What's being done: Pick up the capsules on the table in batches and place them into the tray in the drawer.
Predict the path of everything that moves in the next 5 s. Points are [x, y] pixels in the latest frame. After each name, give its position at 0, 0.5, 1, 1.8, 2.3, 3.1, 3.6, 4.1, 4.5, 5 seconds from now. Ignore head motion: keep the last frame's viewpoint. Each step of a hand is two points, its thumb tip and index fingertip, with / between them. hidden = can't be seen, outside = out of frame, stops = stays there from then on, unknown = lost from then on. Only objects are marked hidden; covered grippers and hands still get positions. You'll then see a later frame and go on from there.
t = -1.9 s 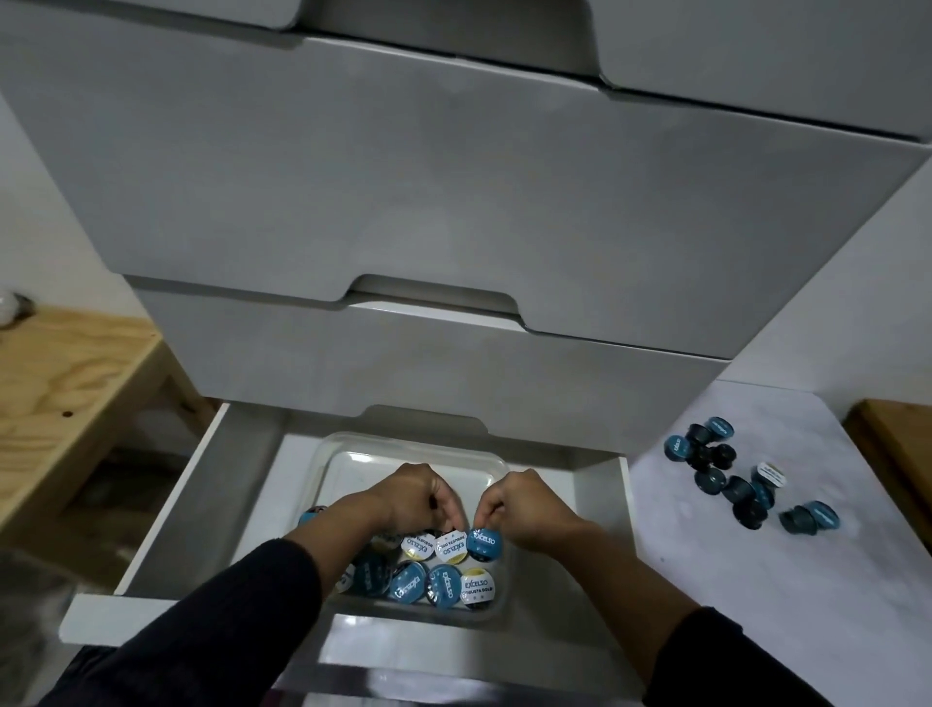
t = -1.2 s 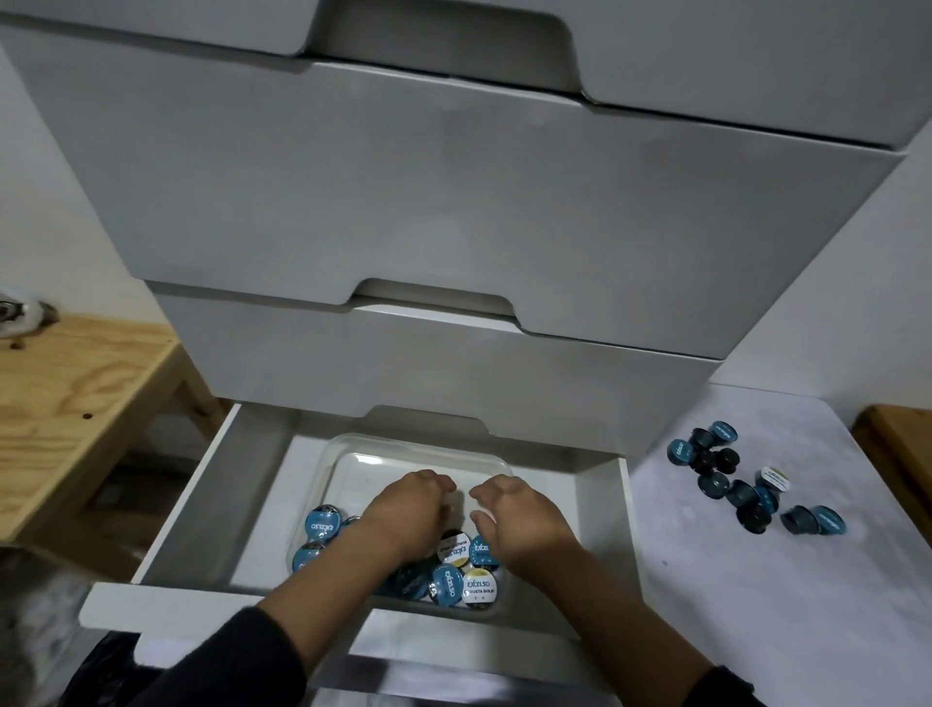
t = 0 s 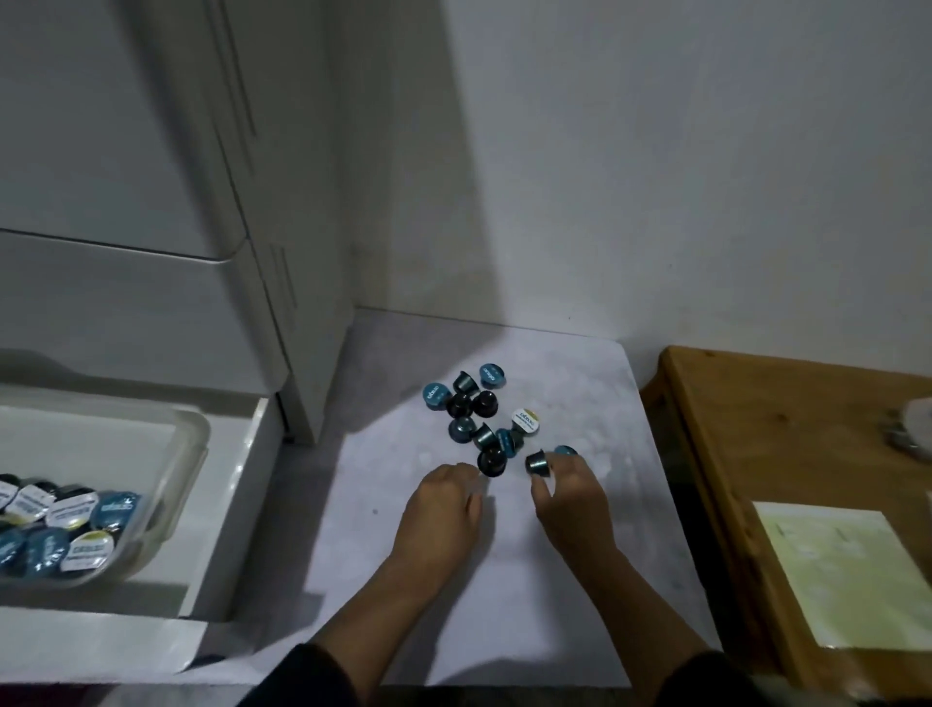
blue-lidded coffee capsule: [492, 461] [499, 458] [464, 466] [463, 468] [349, 407] outside outside outside outside outside
white-lidded coffee capsule: [537, 464] [534, 461] [517, 467] [497, 479] [413, 408] outside outside outside outside outside
left hand: [470, 491]/[477, 479] [506, 464]/[508, 446] [459, 456]/[466, 452] [447, 466]/[455, 450] [324, 399]/[340, 381] outside outside outside outside outside
right hand: [544, 488]/[548, 480] [531, 472]/[535, 455] [508, 477]/[511, 461] [508, 478]/[498, 466] [432, 402]/[418, 390] outside [4, 439]/outside outside outside outside

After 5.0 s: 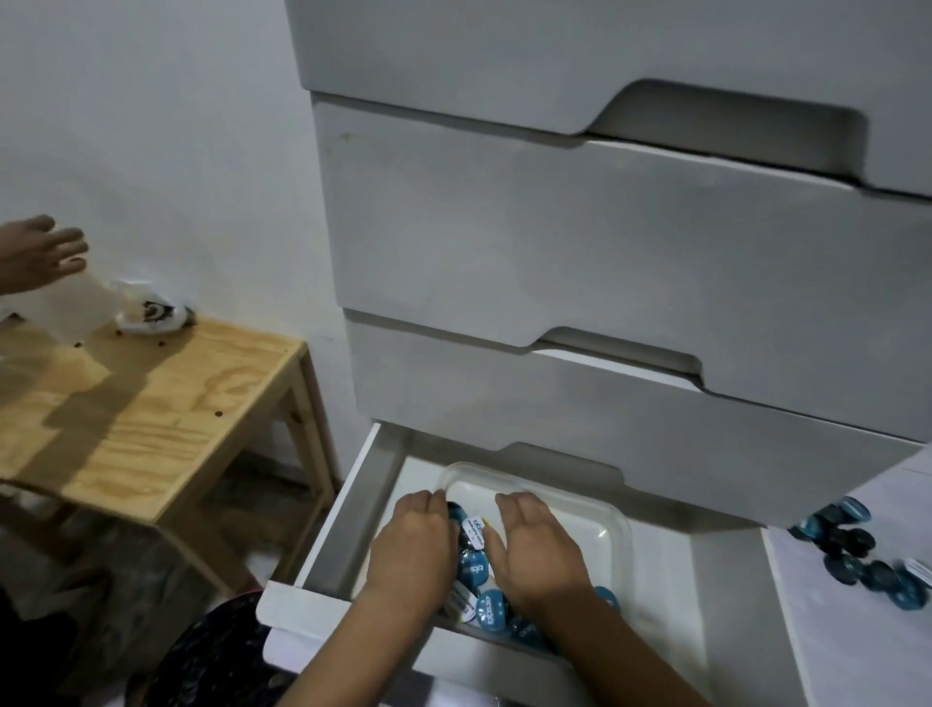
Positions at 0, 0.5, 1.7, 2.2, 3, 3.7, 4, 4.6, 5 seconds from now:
blue-lidded coffee capsule: [878, 576] [878, 576] hidden [891, 593] [893, 542] [531, 530] [515, 532] [507, 544] [508, 542]
blue-lidded coffee capsule: outside outside outside outside [912, 543] [561, 542] [552, 544] [539, 551] [536, 549]
left hand: [454, 509]/[447, 478] [608, 526]/[579, 474] [912, 586]/[896, 576] [892, 599]/[906, 595] [874, 527]/[931, 531] [533, 506]/[548, 512] [516, 508]/[530, 518] [506, 520]/[522, 525] [514, 518]/[512, 498]
right hand: [487, 520]/[497, 487] [626, 536]/[626, 490] outside outside outside [580, 533]/[567, 530] [573, 540]/[556, 529] [554, 549]/[554, 536] [542, 529]/[547, 502]

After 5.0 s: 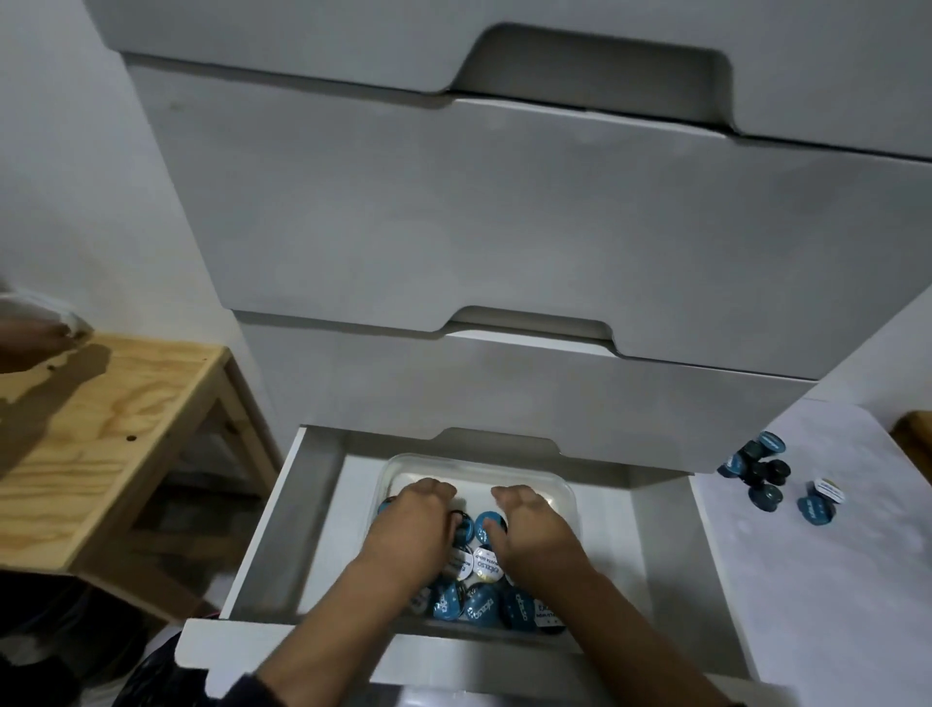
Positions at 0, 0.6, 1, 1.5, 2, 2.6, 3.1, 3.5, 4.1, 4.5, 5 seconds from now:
blue-lidded coffee capsule: [765, 496] [765, 496] [765, 496] [765, 496] [772, 496] [771, 510] [785, 515] [811, 497] [817, 497] [599, 524] [529, 516]
blue-lidded coffee capsule: [815, 507] [815, 507] [815, 507] [815, 507] [807, 507] [809, 520] [802, 526] [838, 510] [858, 493] [629, 518] [559, 523]
left hand: [459, 503]/[457, 483] [556, 543]/[530, 464] [823, 586]/[804, 536] [839, 528]/[823, 499] [803, 489]/[799, 486] [777, 492]/[784, 492] [789, 505]/[793, 496] [811, 493]/[825, 483] [815, 493]/[834, 475] [586, 503]/[618, 499] [524, 490]/[537, 490]
right hand: [489, 509]/[493, 480] [566, 551]/[567, 519] [834, 563]/[801, 534] [868, 559]/[857, 534] [828, 505]/[813, 492] [835, 512]/[822, 505] [832, 521]/[819, 515] [875, 516]/[860, 505] [887, 502]/[907, 487] [661, 511]/[644, 504] [578, 509]/[562, 508]

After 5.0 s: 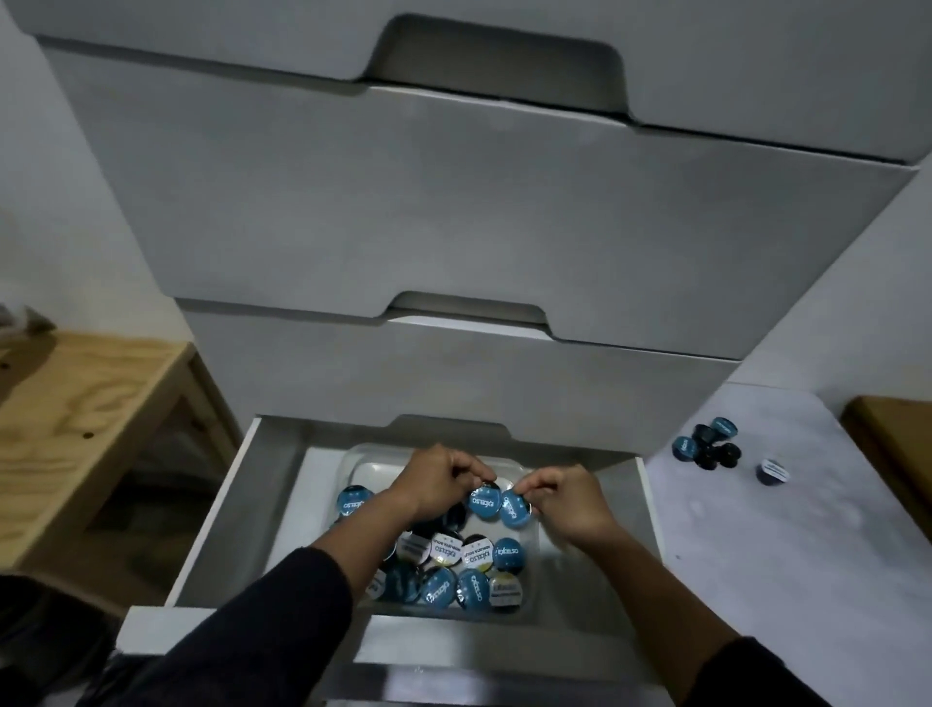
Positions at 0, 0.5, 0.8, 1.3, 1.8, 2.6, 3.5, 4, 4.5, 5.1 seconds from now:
blue-lidded coffee capsule: [485, 501] [479, 509] [474, 517] stops
blue-lidded coffee capsule: [514, 507] [511, 512] [505, 518] stops
blue-lidded coffee capsule: [684, 448] [684, 448] [684, 448] [684, 448] [684, 448] [684, 448] [692, 445] [686, 458] [689, 471] [726, 465]
blue-lidded coffee capsule: [706, 458] [706, 458] [706, 458] [706, 458] [706, 458] [706, 458] [709, 457] [701, 469] [713, 481] [754, 462]
left hand: [479, 476]/[492, 476] [471, 482]/[490, 487] [468, 494]/[486, 497] [471, 502]/[486, 495] [459, 506]/[461, 468] [696, 538]/[674, 496] [705, 449]/[715, 452] [690, 458]/[698, 444] [698, 470]/[698, 456] [730, 463]/[737, 450]
right hand: [532, 493]/[516, 493] [524, 486]/[508, 493] [518, 491]/[498, 502] [512, 493]/[494, 499] [495, 510]/[495, 499] [742, 517]/[721, 477] [733, 471]/[723, 452] [713, 470]/[714, 462] [726, 466]/[718, 466] [779, 466]/[773, 450]

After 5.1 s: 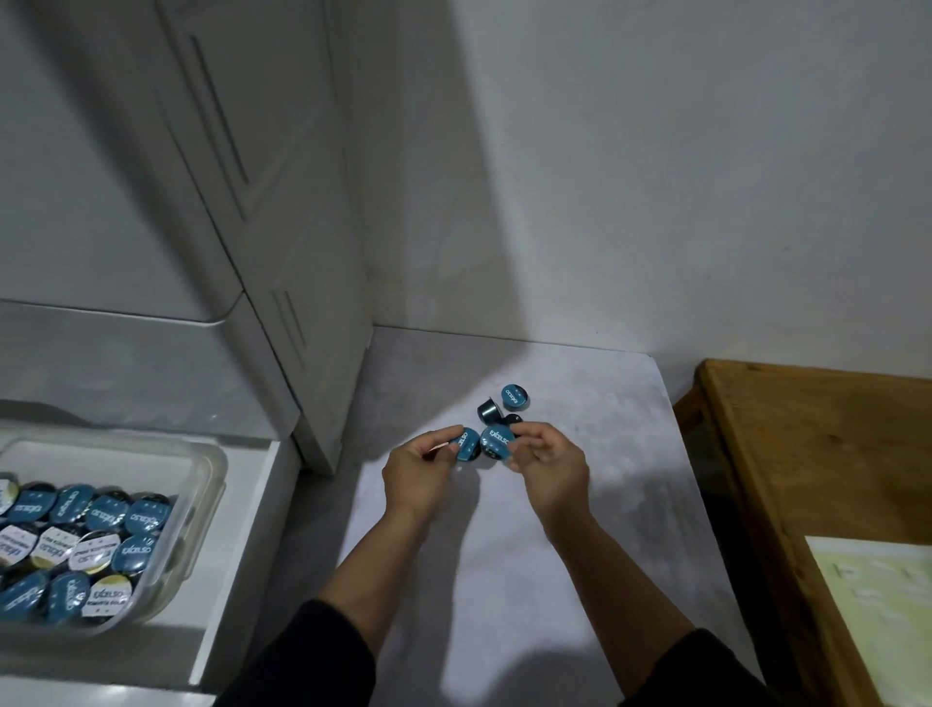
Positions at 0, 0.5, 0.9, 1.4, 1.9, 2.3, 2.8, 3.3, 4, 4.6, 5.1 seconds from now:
blue-lidded coffee capsule: [465, 445] [347, 466] [42, 467] outside [48, 448] [57, 453] outside outside stops
blue-lidded coffee capsule: [497, 442] [392, 479] [105, 519] [7, 459] [51, 447] [75, 454] [19, 461] stops
left hand: [456, 444]/[464, 428] [326, 486]/[323, 458] outside outside outside/[5, 430] outside/[5, 442] outside outside [217, 531]/[206, 451] [471, 487]/[471, 442] [504, 412]/[511, 410]
right hand: [514, 448]/[506, 429] [418, 484]/[406, 476] [142, 515]/[101, 516] [24, 464]/outside [71, 448]/[44, 441] [90, 453]/[71, 447] [26, 449]/[38, 441] outside [234, 514]/[280, 446] [531, 520]/[546, 502] [550, 454]/[545, 442]

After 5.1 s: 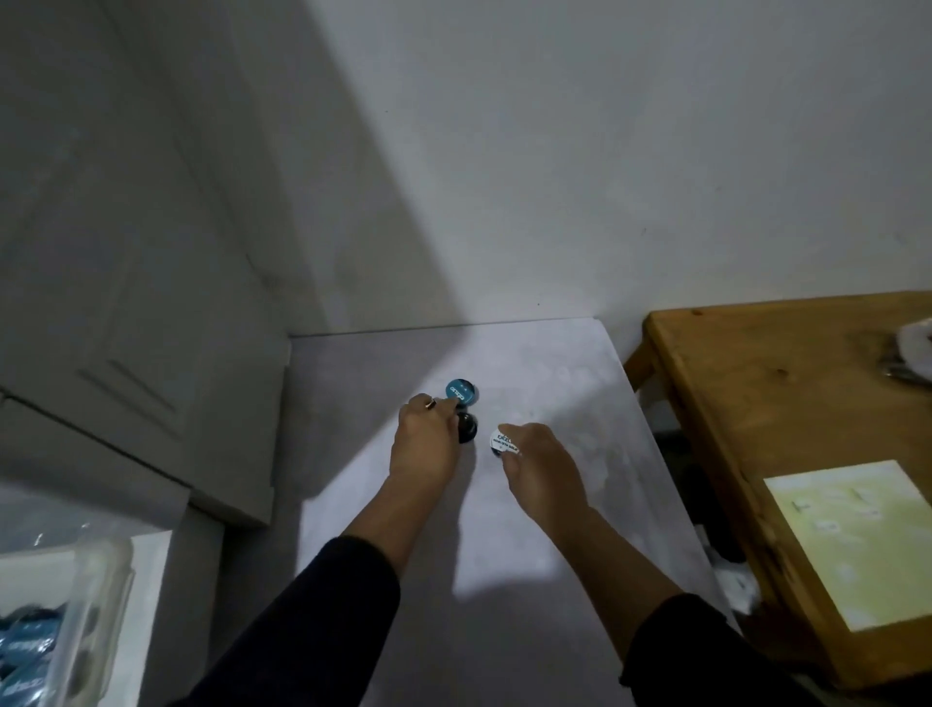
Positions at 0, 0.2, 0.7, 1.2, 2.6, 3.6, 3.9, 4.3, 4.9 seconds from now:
white-lidded coffee capsule: [435, 404] [434, 414] [431, 443] [360, 523] outside outside outside stops
white-lidded coffee capsule: [504, 443] [505, 445] [496, 464] [426, 514] outside stops
left hand: [451, 416]/[459, 410] [442, 418]/[449, 413] [417, 446]/[428, 430] [339, 540]/[340, 517] outside outside outside outside [236, 656]/[215, 562]
right hand: [506, 452]/[500, 439] [508, 449]/[501, 458] [516, 469]/[496, 456] [442, 531]/[434, 515] outside outside outside outside [322, 605]/[350, 518]

